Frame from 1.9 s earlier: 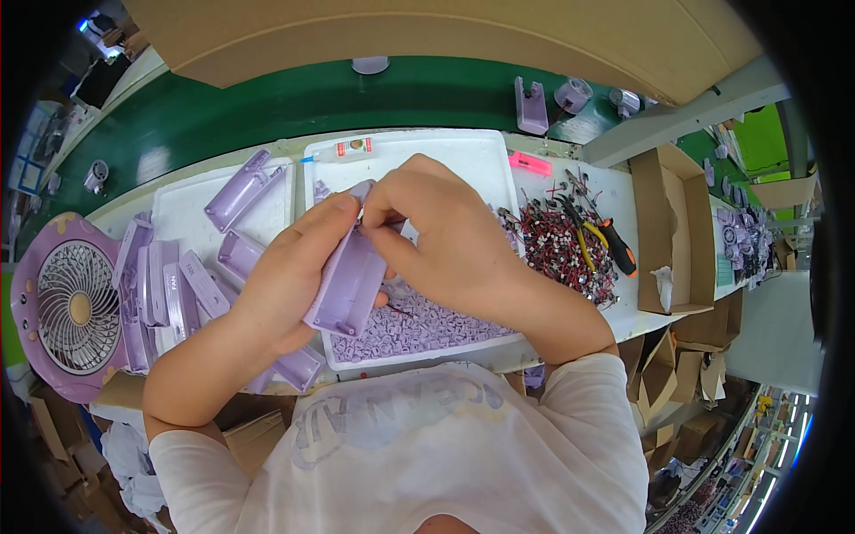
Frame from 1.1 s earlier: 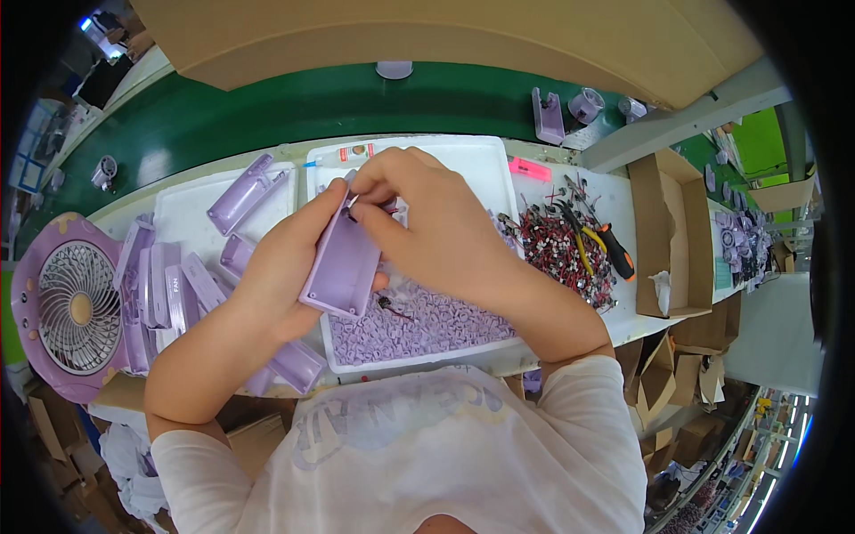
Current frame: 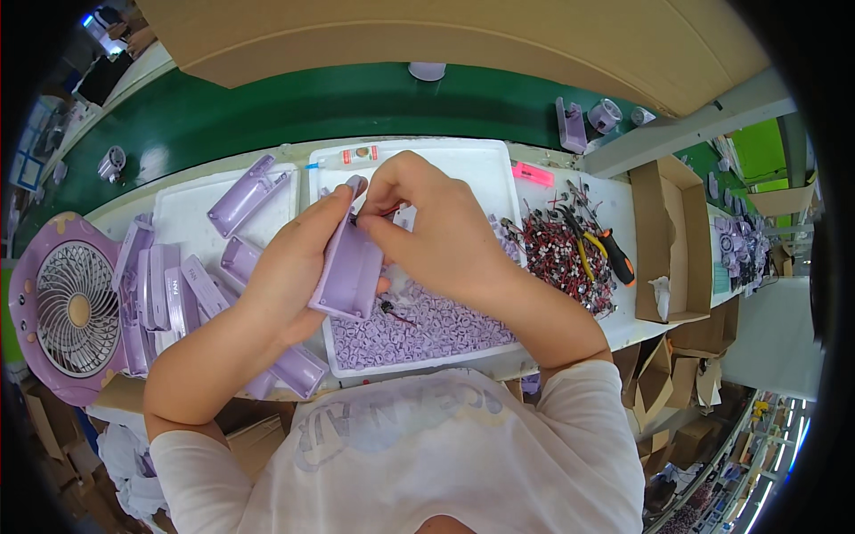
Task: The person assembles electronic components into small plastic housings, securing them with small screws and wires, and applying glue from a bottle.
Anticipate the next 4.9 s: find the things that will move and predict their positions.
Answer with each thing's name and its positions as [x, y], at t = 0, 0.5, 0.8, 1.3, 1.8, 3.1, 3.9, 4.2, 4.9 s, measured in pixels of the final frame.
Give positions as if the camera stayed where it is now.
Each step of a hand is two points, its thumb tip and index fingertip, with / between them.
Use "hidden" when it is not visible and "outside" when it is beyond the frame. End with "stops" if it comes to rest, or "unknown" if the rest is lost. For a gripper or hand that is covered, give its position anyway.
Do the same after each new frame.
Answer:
purple plastic housing: [347, 262] [356, 268] [352, 263] [363, 145] [443, 95] [581, 129] stops
purple plastic housing: [243, 260] [243, 260] [243, 260] [243, 260] [243, 260] [319, 251] [343, 274] [344, 273] [357, 282]
small wired component: [354, 219] [361, 213] [363, 216] [380, 109] hidden hidden hidden hidden hidden
small wired component: [391, 310] [391, 310] [391, 310] [391, 310] [391, 310] hidden [375, 230] [358, 229] [361, 239]
left hand: [343, 187]/[374, 207] [348, 187]/[385, 205] [342, 186]/[379, 207] [331, 186]/[342, 165] [253, 280]/[263, 210] [324, 199]/[339, 210] [336, 203]/[371, 243] [334, 200]/[374, 240] [346, 202]/[390, 236]
right hand: [370, 226]/[376, 204] [376, 220]/[380, 203] [385, 220]/[384, 191] [392, 207]/[400, 193] [438, 117]/[440, 108] [385, 315]/[393, 301] [381, 237]/[375, 226] [375, 234]/[364, 225] [376, 239]/[375, 222]

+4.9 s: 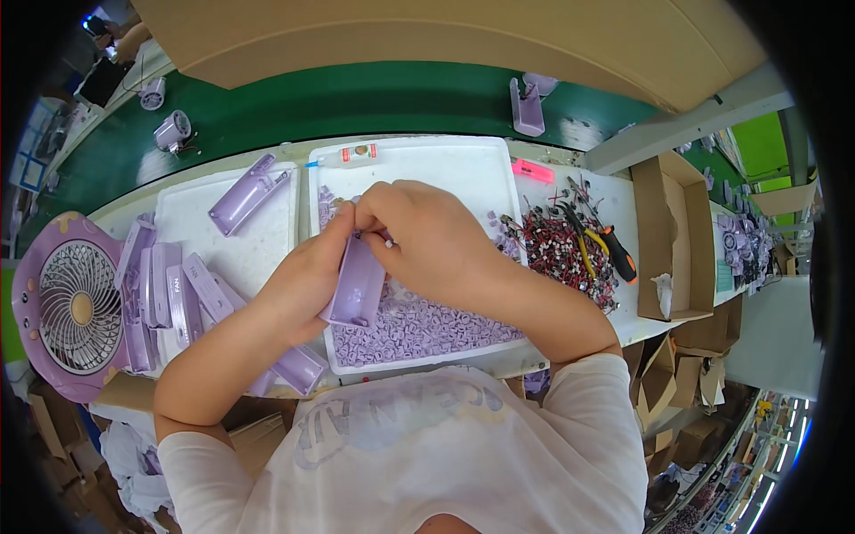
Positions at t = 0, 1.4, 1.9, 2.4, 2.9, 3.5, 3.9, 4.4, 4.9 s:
purple plastic housing: [355, 278] [357, 276] [360, 281] [357, 271] [359, 261] [395, 155] [460, 84] [480, 95] [480, 95]
purple plastic housing: [207, 287] [207, 287] [207, 287] [207, 287] [207, 287] [207, 287] [207, 287] [213, 284] [209, 257]
small wired component: [359, 235] hidden hidden hidden [366, 221] [376, 129] hidden hidden hidden
left hand: [345, 199]/[390, 233] [343, 199]/[389, 227] [349, 195]/[396, 224] [336, 185]/[389, 222] [336, 183]/[393, 225] [319, 190]/[337, 188] [266, 395]/[279, 321] [207, 307]/[222, 265] [245, 280]/[257, 238]
right hand: [375, 235]/[374, 218] [375, 234]/[381, 223] [377, 237]/[373, 230] [372, 228]/[372, 214] [382, 228]/[380, 206] [394, 227]/[398, 210] [454, 95]/[458, 88] [418, 177]/[415, 157] [470, 210]/[474, 199]

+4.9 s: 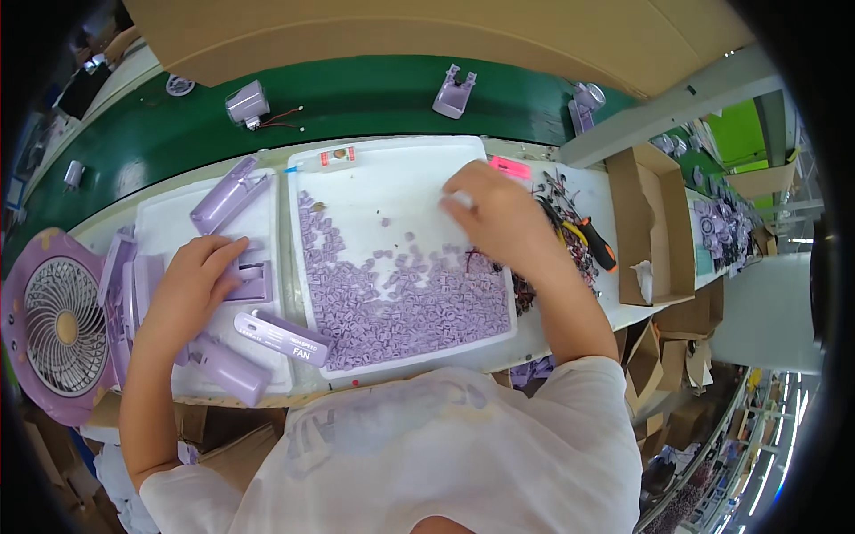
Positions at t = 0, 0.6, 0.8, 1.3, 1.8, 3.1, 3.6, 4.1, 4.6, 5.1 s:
purple plastic housing: [192, 266] [188, 231] [184, 215] [269, 246] [265, 240] [328, 277] [281, 260] [278, 260] [325, 248] [343, 258]
small wired component: [477, 258] [437, 241] [419, 234] [359, 211] [374, 225] hidden hidden hidden [328, 214] [356, 225]
left hand: [229, 288]/[239, 245] [188, 251]/[185, 190] [181, 228]/[172, 176] [242, 183]/[293, 181] [243, 179]/[293, 182] [302, 198]/[349, 222] [275, 182]/[301, 184] [274, 187]/[300, 186] [297, 192]/[342, 214] [320, 190]/[361, 220]
right hand: [450, 208]/[454, 197] [467, 249]/[468, 242] [456, 241]/[456, 235] [338, 231]/[334, 216] [354, 236]/[342, 228] [346, 237]/[346, 226] [311, 239]/[313, 216] [300, 236]/[303, 207] [373, 217]/[372, 194] [359, 243]/[368, 225]

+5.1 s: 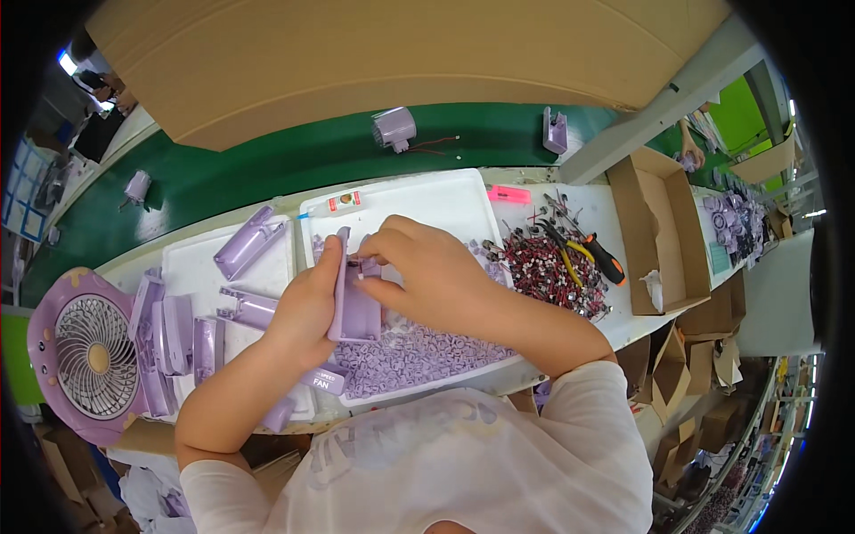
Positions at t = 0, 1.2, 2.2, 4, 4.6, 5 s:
purple plastic housing: [355, 296] [359, 309] [353, 278] [452, 138] stops
purple plastic housing: [318, 376] [318, 376] [318, 376] [336, 298] [351, 305] [331, 312]
small wired component: [359, 268] [370, 277] [351, 248] hidden hidden hidden
small wired component: hidden hidden hidden [437, 263] [376, 283] hidden
left hand: [329, 237]/[369, 260] [335, 245]/[372, 278] [317, 220]/[363, 239] [309, 265]/[349, 271] [295, 298]/[335, 268] [300, 257]/[331, 261]
right hand: [366, 284]/[373, 266] [361, 281]/[363, 272] [369, 327]/[366, 306] [454, 277]/[442, 266] [390, 298]/[379, 285] [361, 297]/[350, 282]

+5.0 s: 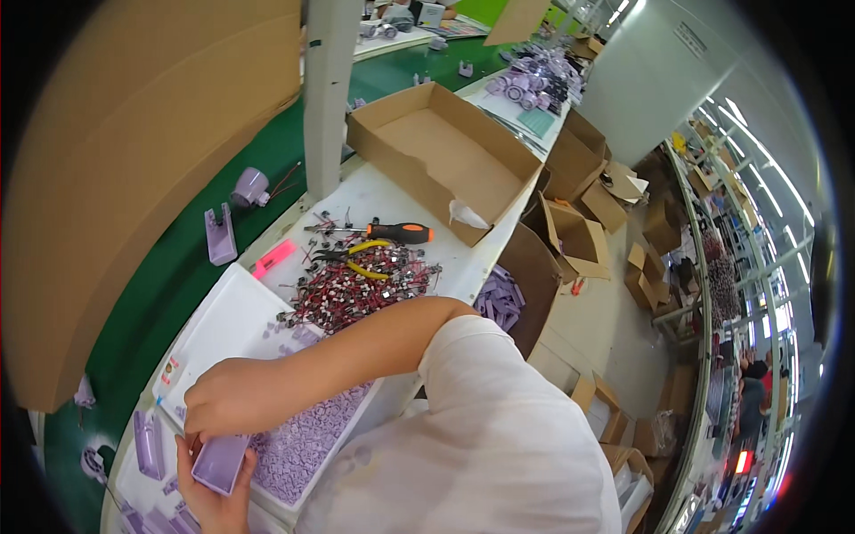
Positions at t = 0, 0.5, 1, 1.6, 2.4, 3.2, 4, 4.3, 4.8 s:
purple plastic housing: [220, 458] [234, 459] [241, 481] [212, 469] [203, 470] [191, 465] [195, 459] [190, 464] [178, 463]
small wired component: hidden hidden hidden [220, 412] [213, 425] hidden [203, 414] stops
left hand: [173, 436]/[194, 422] [185, 439]/[204, 416] [195, 462]/[207, 430] [215, 458]/[216, 410] [202, 440]/[213, 402] [192, 432]/[202, 397] [190, 425]/[203, 394] [189, 425]/[199, 391] [179, 427]/[192, 400]
right hand: [217, 440]/[203, 435] [241, 432]/[200, 416] [238, 440]/[208, 429] [223, 404]/[214, 407] [224, 421]/[215, 412] [218, 418]/[206, 413] [216, 411]/[205, 400] [212, 410]/[200, 405] [225, 439]/[199, 418]

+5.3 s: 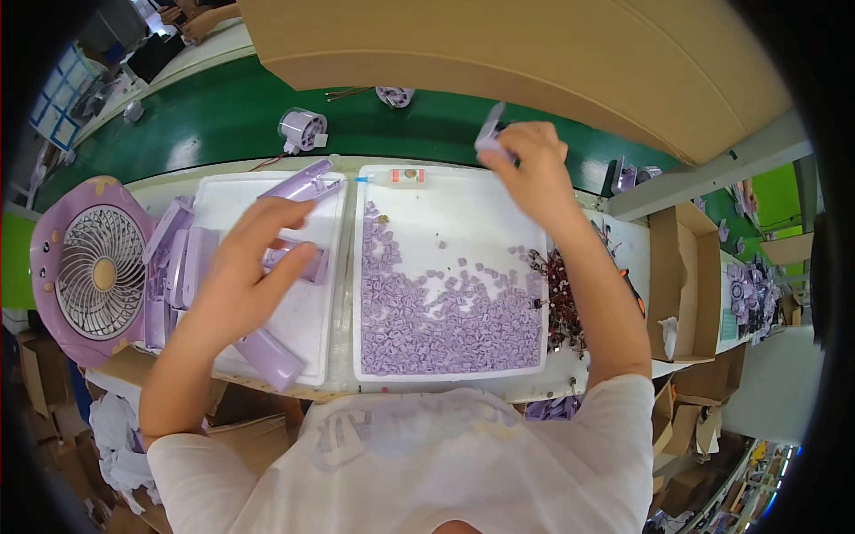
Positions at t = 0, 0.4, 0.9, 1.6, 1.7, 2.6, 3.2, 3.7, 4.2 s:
purple plastic housing: [494, 135] [514, 147] [550, 156] stops
purple plastic housing: [297, 260] [289, 259] [313, 255] [374, 310] [377, 312] [392, 316] [363, 301] [361, 296] [374, 302]
small wired component: hidden hidden hidden hidden hidden hidden hidden [533, 260] [507, 253]
left hand: [311, 259]/[316, 208] [253, 278]/[266, 230] [275, 284]/[287, 223] [365, 311]/[382, 255] [367, 311]/[383, 257] [381, 263]/[406, 259] [349, 233]/[398, 258] [347, 231]/[390, 254] [363, 231]/[404, 256]
right hand: [484, 162]/[495, 153] [495, 168]/[497, 164] [480, 268]/[479, 259] [528, 229]/[534, 217] [527, 230]/[533, 219] [473, 268]/[475, 260] [457, 283]/[452, 266] [539, 256]/[545, 245] [514, 260]/[514, 249]

